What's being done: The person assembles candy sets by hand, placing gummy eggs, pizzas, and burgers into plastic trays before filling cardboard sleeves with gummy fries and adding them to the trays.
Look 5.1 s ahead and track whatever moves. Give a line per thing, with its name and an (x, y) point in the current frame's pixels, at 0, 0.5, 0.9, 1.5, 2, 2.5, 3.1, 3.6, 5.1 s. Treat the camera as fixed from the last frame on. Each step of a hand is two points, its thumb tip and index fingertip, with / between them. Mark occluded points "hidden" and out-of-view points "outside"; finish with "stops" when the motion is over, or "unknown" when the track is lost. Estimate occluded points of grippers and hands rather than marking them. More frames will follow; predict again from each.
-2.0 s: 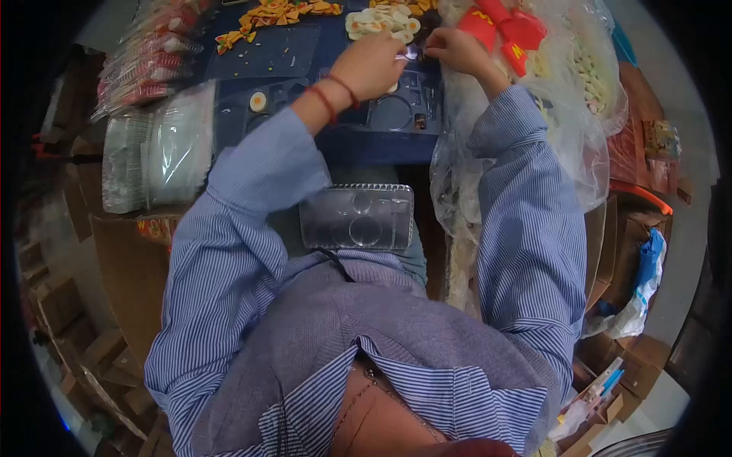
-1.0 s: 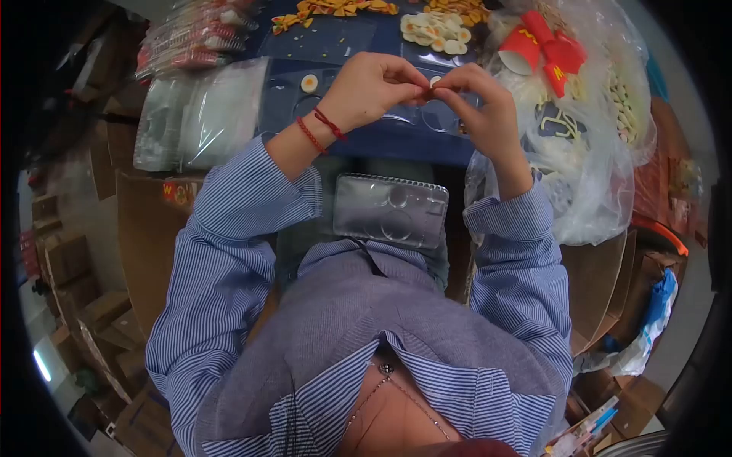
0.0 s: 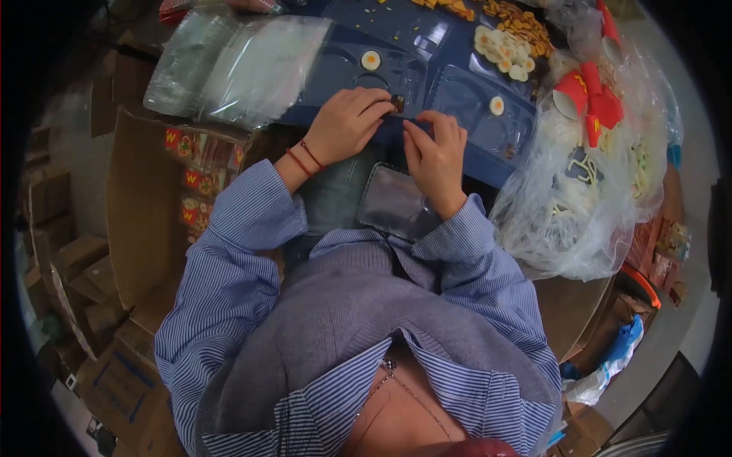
left hand: (376, 121)/(390, 106) (387, 128)/(410, 108) (381, 122)/(406, 106) (378, 124)/(406, 108) (376, 126)/(402, 110) (456, 103)/(474, 76) (415, 104)/(425, 70) (423, 109)/(439, 78) (421, 82)/(424, 75)
right hand: (411, 135)/(411, 124) (647, 203)/(648, 202) (622, 149)/(625, 158) (629, 174)/(626, 174) (633, 165)/(629, 161) (526, 132)/(532, 111) (506, 28)/(506, 24) (535, 25)/(528, 20) (514, 124)/(522, 126)

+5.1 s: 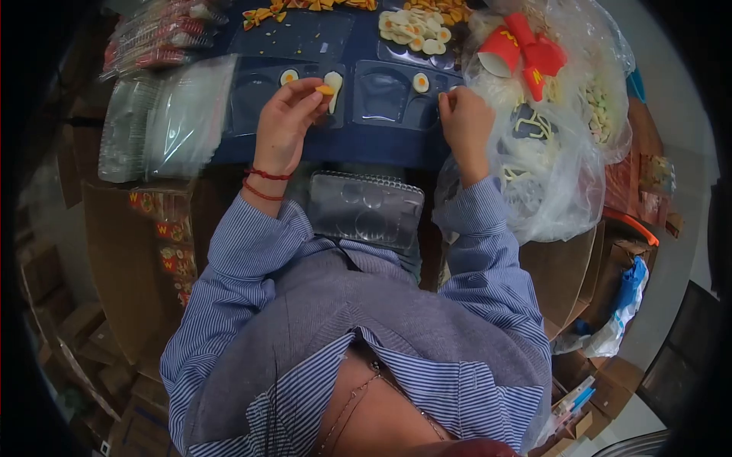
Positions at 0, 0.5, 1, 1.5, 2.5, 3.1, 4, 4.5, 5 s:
burger gummy: hidden hidden hidden hidden hidden outside (314, 72) stops
burger gummy: hidden hidden hidden hidden hidden hidden outside (391, 89) (408, 129)
left hand: (313, 92)/(318, 83) (316, 84)/(311, 78) (308, 104)/(305, 98) (313, 104)/(313, 88) outside outside (310, 76)/(310, 61) (303, 86)/(307, 69) (401, 139)/(406, 125)
right hand: (438, 100)/(448, 99) (451, 95)/(451, 88) (376, 77)/(375, 71) outside outside outside outside (398, 100)/(395, 89) (420, 128)/(421, 118)

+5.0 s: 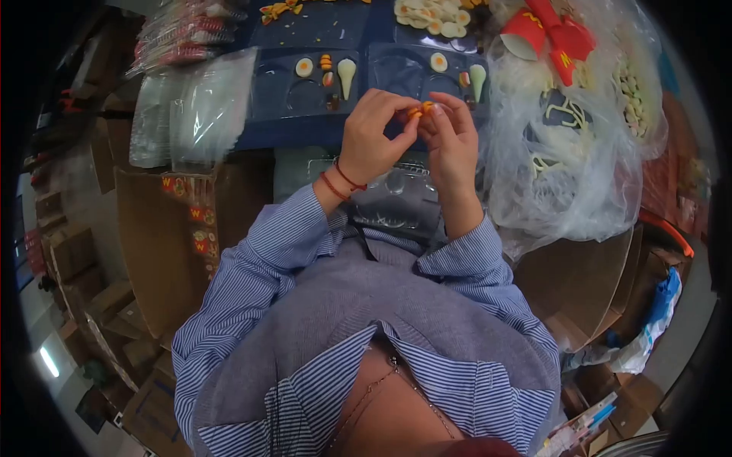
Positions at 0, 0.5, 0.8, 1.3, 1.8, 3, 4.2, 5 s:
burger gummy: (421, 110) (436, 107) (470, 58) (457, 64) (449, 61) stops
gummy pizza slice: hidden hidden hidden hidden hidden hidden (270, 47) (293, 101)
gummy pizza slice: hidden hidden hidden hidden hidden hidden (289, 59) (298, 97)
left hand: (414, 119)/(417, 104) (421, 103)/(426, 102) (446, 108)/(448, 80) (439, 113)/(443, 83) (360, 61)/(360, 38) (290, 116)/(291, 103) (273, 46)/(276, 41) (295, 97)/(297, 92)
right hand: (434, 109)/(436, 98) (435, 115)/(447, 103) (466, 63)/(474, 52) (465, 69)/(458, 60) (395, 7)/(389, 1) (310, 95)/(311, 89) (304, 57)/(300, 55) (313, 65)/(312, 63)

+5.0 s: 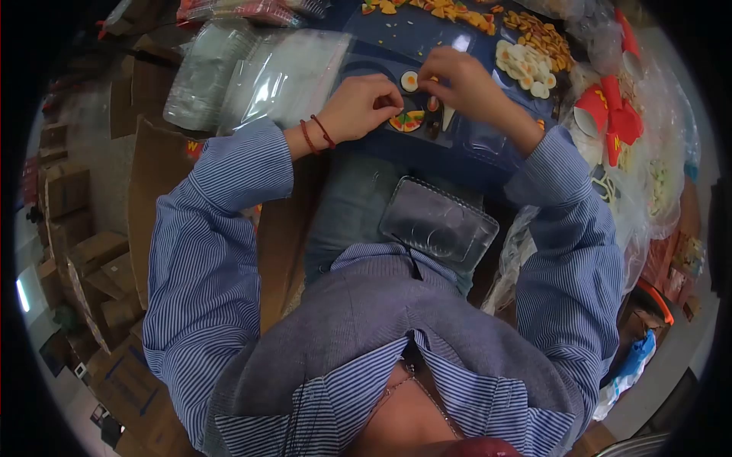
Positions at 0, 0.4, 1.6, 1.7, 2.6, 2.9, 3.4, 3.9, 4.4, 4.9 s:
gummy pizza piece: hidden outside (398, 105) (396, 105) (402, 103) (409, 85) (400, 94) (403, 93) (577, 332) (511, 222)
left hand: (394, 108)/(396, 103) (389, 117)/(396, 113) (390, 102)/(398, 97) (391, 97)/(399, 88) (391, 112)/(392, 104) (399, 93)/(397, 89) (396, 92)/(394, 91) (400, 94)/(399, 89) (579, 327)/(579, 319) (536, 343)/(537, 338)
right hand: (425, 85)/(424, 81) (391, 9)/(392, 7) (413, 105)/(408, 99) (418, 103)/(412, 95) (413, 99)/(420, 95) (411, 89)/(415, 90) (418, 104)/(416, 97) (437, 98)/(441, 95) (568, 351)/(569, 351) (576, 365)/(578, 361)

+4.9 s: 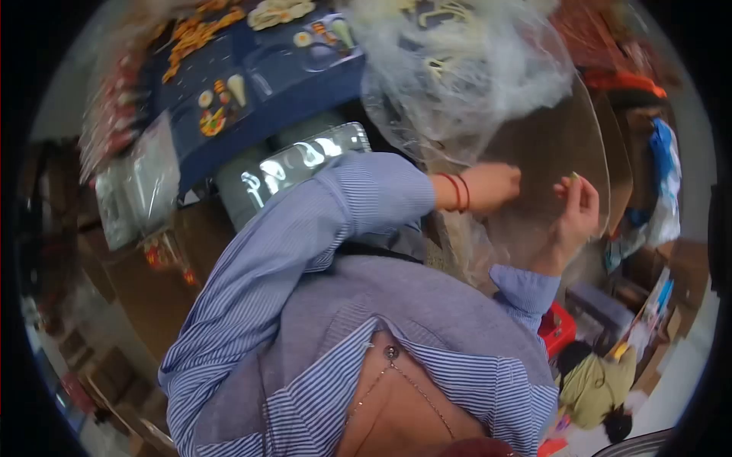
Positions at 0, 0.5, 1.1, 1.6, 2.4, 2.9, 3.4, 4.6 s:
gummy pizza piece: (290, 109) (211, 120) (215, 117) (210, 112) stops
gummy pizza piece: hidden hidden hidden hidden (176, 72) (289, 50) (313, 65) hidden
left hand: (512, 195)/(510, 191) (216, 133)/(207, 121) (231, 143)/(215, 119) (231, 147)/(210, 120) (174, 73)/(170, 75) (284, 46)/(280, 44) (301, 88)/(306, 67) (190, 47)/(183, 48)
right hand: (574, 181)/(574, 175) (222, 99)/(224, 93) (219, 112)/(211, 112) (256, 100)/(249, 66) (175, 67)/(174, 63) (297, 24)/(296, 24) (315, 54)/(315, 51) (192, 39)/(190, 33)

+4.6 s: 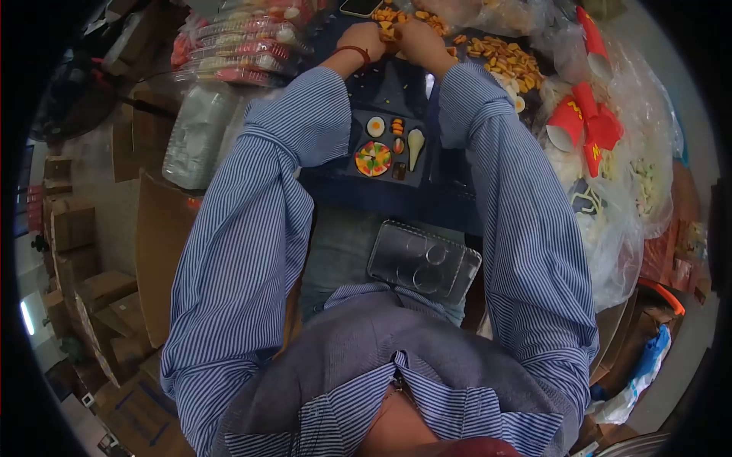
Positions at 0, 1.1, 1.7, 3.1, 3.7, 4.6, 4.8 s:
gummy pizza slices: (389, 34) (534, 231) (539, 349) (484, 371) (485, 369) (501, 187) (499, 187)
left hand: (385, 43)/(376, 36) (527, 239)/(523, 224) (535, 351)/(544, 348) (481, 365)/(486, 369) (491, 377)/(483, 362) (481, 198)/(476, 181) (482, 197)/(476, 181)
right hand: (396, 40)/(397, 31) (546, 233)/(542, 212) (551, 347)/(540, 347) (486, 379)/(489, 373) (533, 380)/(559, 374) (511, 183)/(511, 178) (506, 186)/(507, 180)

